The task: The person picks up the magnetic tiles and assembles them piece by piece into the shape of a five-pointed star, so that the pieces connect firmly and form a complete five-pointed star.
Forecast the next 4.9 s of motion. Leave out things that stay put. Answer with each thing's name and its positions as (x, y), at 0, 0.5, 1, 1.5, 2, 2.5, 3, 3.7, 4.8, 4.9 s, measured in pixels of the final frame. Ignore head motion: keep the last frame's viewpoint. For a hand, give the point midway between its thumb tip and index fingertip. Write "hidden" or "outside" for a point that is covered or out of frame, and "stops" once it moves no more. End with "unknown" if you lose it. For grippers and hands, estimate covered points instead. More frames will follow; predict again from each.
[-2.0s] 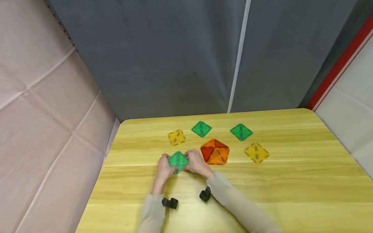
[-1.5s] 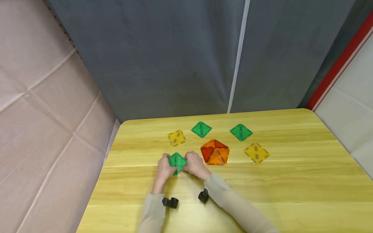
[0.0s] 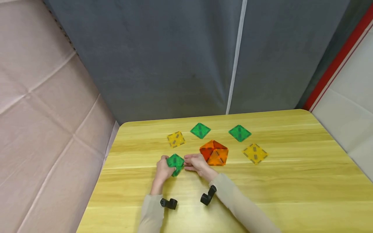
green magnetic tile pair: (175, 164) (175, 163) (186, 155) (198, 154) (209, 154) (216, 155) (216, 156) (214, 154) (208, 156) (207, 156)
orange-red magnetic tile pyramid: (214, 153) (214, 153) (214, 153) (214, 153) (214, 153) (214, 153) (214, 147) (213, 144) stops
left hand: (172, 164) (170, 162) (180, 160) (193, 156) (201, 155) (209, 161) (209, 162) (211, 159) stops
right hand: (184, 160) (182, 160) (195, 160) (208, 163) (218, 162) (224, 162) (226, 162) (223, 161) (216, 161) (218, 155)

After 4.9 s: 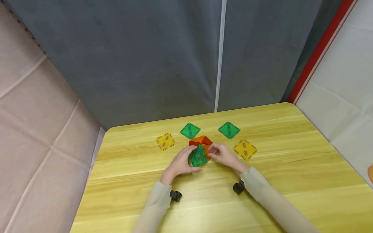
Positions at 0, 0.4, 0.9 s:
left hand: (199, 159) (195, 160) (189, 155)
right hand: (209, 154) (207, 146) (208, 150)

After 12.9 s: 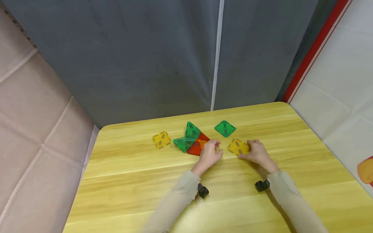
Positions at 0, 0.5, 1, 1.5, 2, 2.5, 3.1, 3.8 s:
yellow magnetic tile pair: (238, 148) (240, 148) (239, 149) (239, 149) (240, 151) (234, 148) (220, 144) (201, 145)
left hand: (221, 147) (234, 151) (233, 150) (234, 149) (235, 149) (228, 147) (213, 147) (193, 149)
right hand: (244, 150) (246, 153) (247, 153) (249, 150) (248, 146) (242, 144) (227, 147) (209, 148)

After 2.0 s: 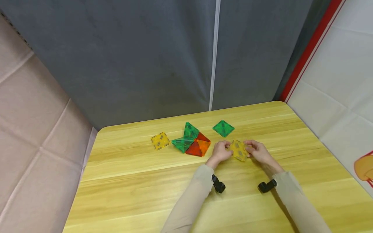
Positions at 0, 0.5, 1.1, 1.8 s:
yellow magnetic tile pair: (238, 150) (233, 148) (218, 145) (199, 145)
left hand: (233, 148) (227, 147) (211, 147) (192, 149)
right hand: (246, 146) (240, 144) (225, 147) (207, 148)

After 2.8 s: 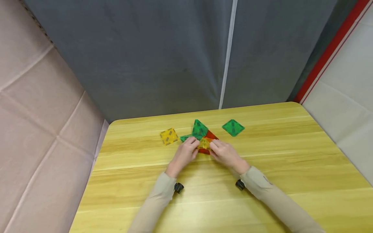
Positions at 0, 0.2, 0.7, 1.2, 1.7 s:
left hand: (197, 149) (197, 149) (197, 150) (196, 151) (206, 152)
right hand: (212, 151) (211, 153) (209, 154) (210, 155) (210, 137)

